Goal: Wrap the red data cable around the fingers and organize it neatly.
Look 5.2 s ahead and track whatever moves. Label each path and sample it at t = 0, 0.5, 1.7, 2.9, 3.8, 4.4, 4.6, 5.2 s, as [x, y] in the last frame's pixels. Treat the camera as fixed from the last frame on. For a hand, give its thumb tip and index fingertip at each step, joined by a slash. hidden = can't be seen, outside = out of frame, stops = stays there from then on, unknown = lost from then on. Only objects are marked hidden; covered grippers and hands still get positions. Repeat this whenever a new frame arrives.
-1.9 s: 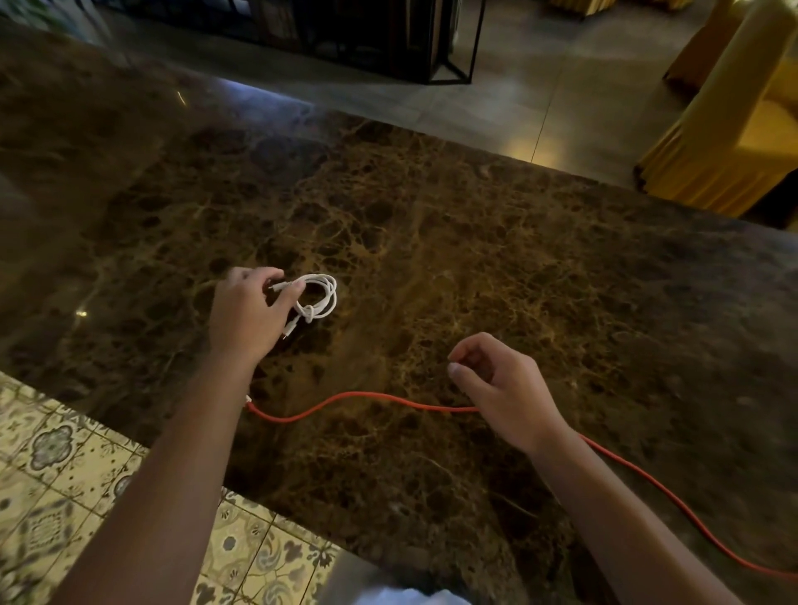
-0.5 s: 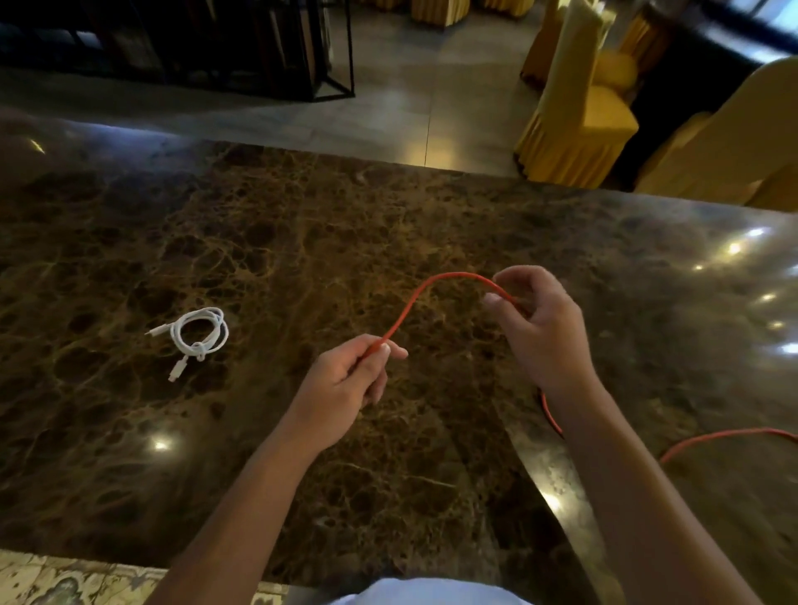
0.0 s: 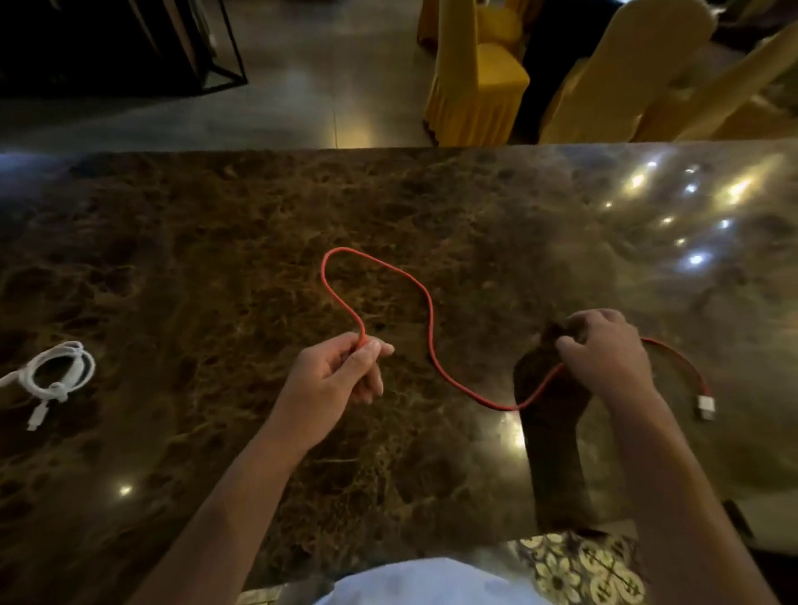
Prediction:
red data cable: [433, 343] [435, 358] [461, 298] [417, 283] [366, 316] [354, 309] [347, 316] [327, 328]
left hand: [371, 342]/[390, 353] [424, 354]/[415, 385] [500, 414]/[528, 427] [403, 322]/[427, 262] [374, 379]/[394, 377] [364, 367]/[403, 318] [362, 374]/[395, 311] [258, 268]/[357, 294]
right hand: [561, 342]/[572, 321] [548, 347]/[545, 334] [538, 314]/[537, 301] [376, 318]/[379, 353] [369, 362]/[369, 372] [338, 299]/[344, 333] [342, 338]/[344, 353] [350, 343]/[353, 363]

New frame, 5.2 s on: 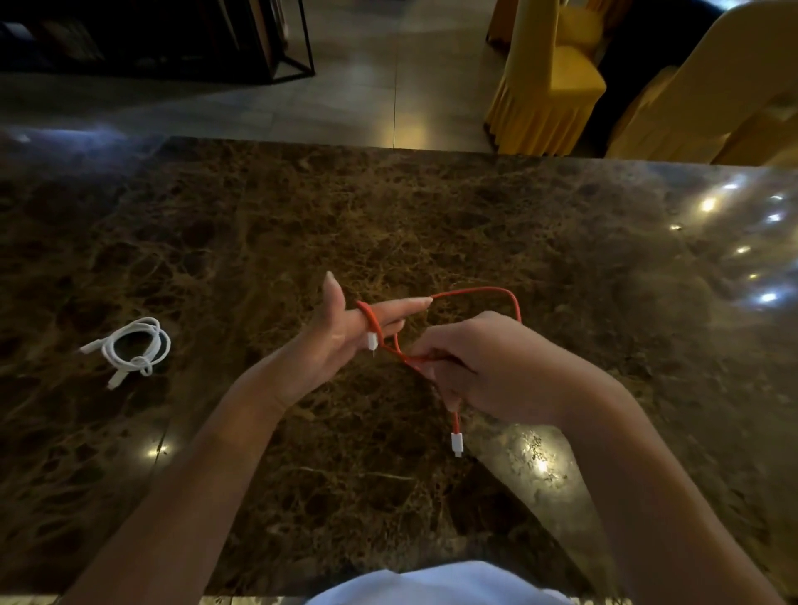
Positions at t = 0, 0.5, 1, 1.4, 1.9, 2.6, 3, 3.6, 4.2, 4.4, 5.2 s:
red data cable: [399, 339] [427, 379] [411, 360] [395, 339] [383, 331] [402, 345] [453, 397] [406, 325] [383, 324] [343, 282] [360, 255]
left hand: [358, 278]/[434, 307] [434, 364]/[469, 388] [352, 287]/[477, 323] [346, 275]/[434, 287] [372, 308]/[411, 286] [412, 338]/[461, 317] unknown
right hand: [427, 361]/[428, 383] [406, 336]/[414, 339] [418, 326]/[425, 354] [428, 349]/[421, 376] [417, 353]/[401, 352] [432, 365]/[446, 379] [426, 358]/[438, 350] [420, 344]/[420, 382] [407, 348]/[451, 371] [423, 335]/[455, 373] [448, 347]/[458, 388]

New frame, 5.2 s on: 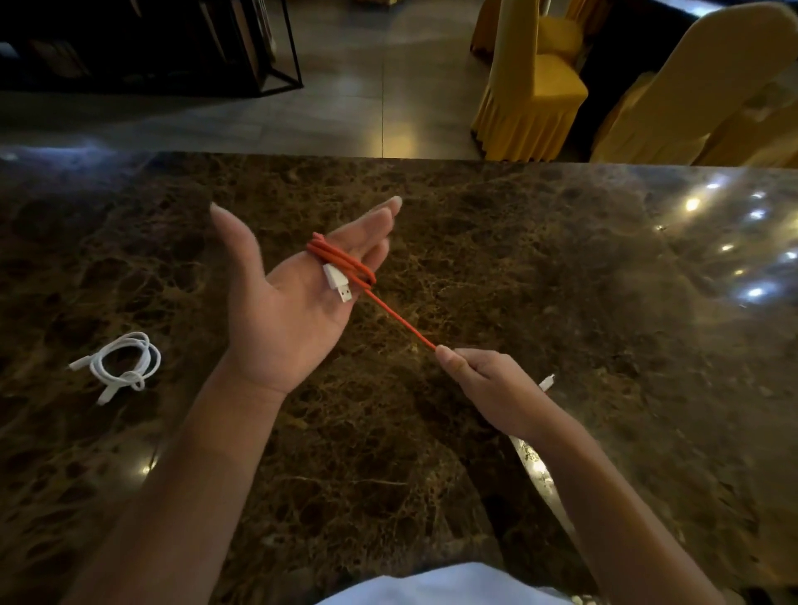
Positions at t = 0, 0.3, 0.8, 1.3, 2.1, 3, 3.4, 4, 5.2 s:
red data cable: [347, 264] [367, 319] [454, 378] [419, 357] [437, 364] [423, 307] [397, 291] [386, 297] [407, 321]
left hand: [234, 201]/[395, 222] [343, 276]/[410, 290] [458, 354]/[512, 374] [413, 325]/[446, 334] [436, 389]/[479, 365] unknown
right hand: [437, 352]/[449, 392] [450, 359]/[453, 385] [453, 256]/[449, 302] [412, 304]/[425, 338] [470, 233]/[472, 284] [422, 364]/[432, 409] [445, 332]/[425, 319] [443, 328]/[422, 306] [459, 310]/[459, 314]

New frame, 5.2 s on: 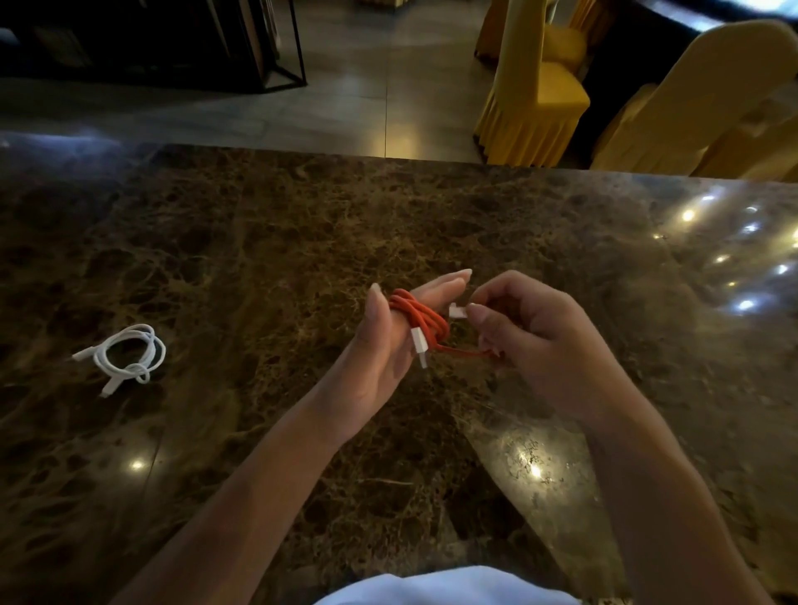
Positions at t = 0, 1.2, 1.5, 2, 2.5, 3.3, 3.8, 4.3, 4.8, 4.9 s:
red data cable: [423, 319] [407, 314] [403, 315] [407, 318] [401, 322] [385, 325] [396, 330] [395, 334] [390, 343] [387, 339]
left hand: [398, 293]/[464, 287] [331, 265]/[442, 275] [325, 263]/[439, 273] [331, 268]/[435, 281] [313, 265]/[426, 282] [313, 279]/[403, 301] [341, 279]/[402, 289] [335, 285]/[413, 296] [347, 292]/[428, 302] [335, 292]/[419, 293]
right hand: [474, 311]/[474, 314] [481, 296]/[469, 281] [453, 319]/[445, 297] [442, 322]/[430, 311] [453, 324]/[445, 297] [387, 368]/[378, 358] [431, 329]/[415, 356] [429, 333]/[421, 361] [415, 359]/[406, 374] [414, 356]/[401, 370]

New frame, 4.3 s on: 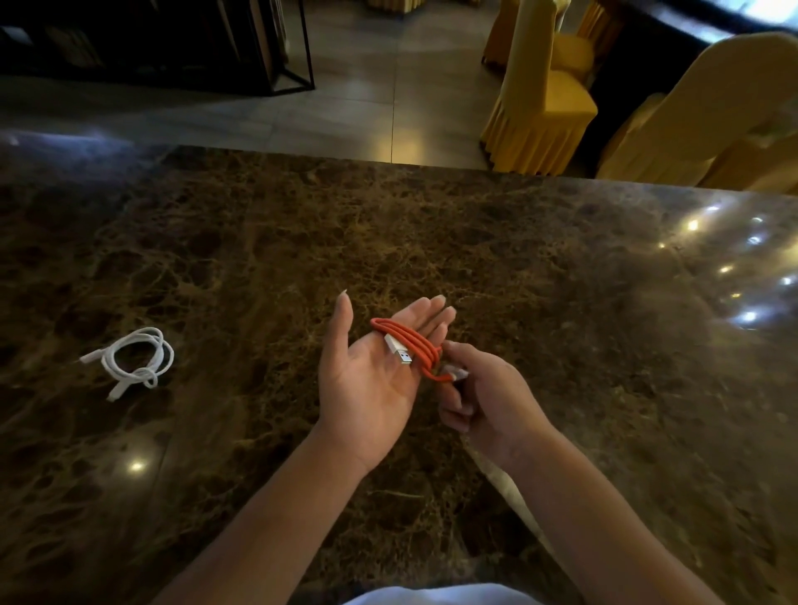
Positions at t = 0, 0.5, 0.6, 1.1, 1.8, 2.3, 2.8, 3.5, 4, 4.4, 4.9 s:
red data cable: [409, 344] [404, 353] [401, 349] [391, 337] [374, 333] [379, 346] [382, 329] [409, 324] [424, 365] [419, 353] [393, 336]
left hand: [350, 294]/[427, 305] [364, 302]/[443, 313] [351, 301]/[434, 303] [358, 286]/[401, 300] [329, 275]/[394, 304] [303, 291]/[392, 303] [302, 277]/[397, 286] [367, 273]/[426, 277] [410, 304]/[468, 321] [378, 302]/[446, 309] [326, 297]/[412, 309]
right hand: [443, 343]/[436, 373] [428, 369]/[419, 385] [427, 366]/[414, 380] [392, 367]/[399, 387] [440, 347]/[461, 388] [416, 397]/[410, 377] [460, 327]/[429, 319] [463, 323]/[435, 293] [451, 360]/[412, 349] [441, 345]/[427, 341] [407, 379]/[388, 345]

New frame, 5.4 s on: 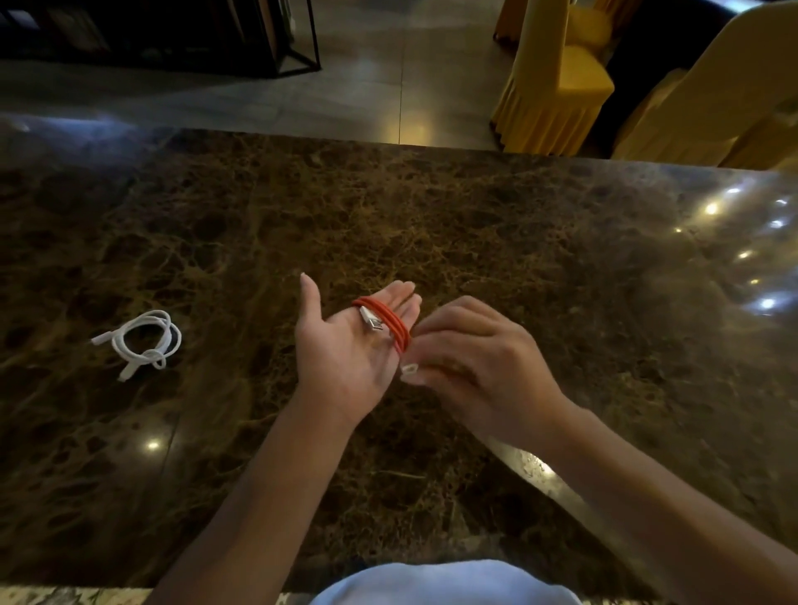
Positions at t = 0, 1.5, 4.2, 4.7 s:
red data cable: [387, 323] [426, 324] [397, 324] [414, 353]
left hand: [317, 265]/[403, 289] [425, 292]/[442, 279] [353, 293]/[410, 286] [401, 305]/[449, 337]
right hand: [408, 365]/[405, 351] [431, 339]/[435, 314] unknown

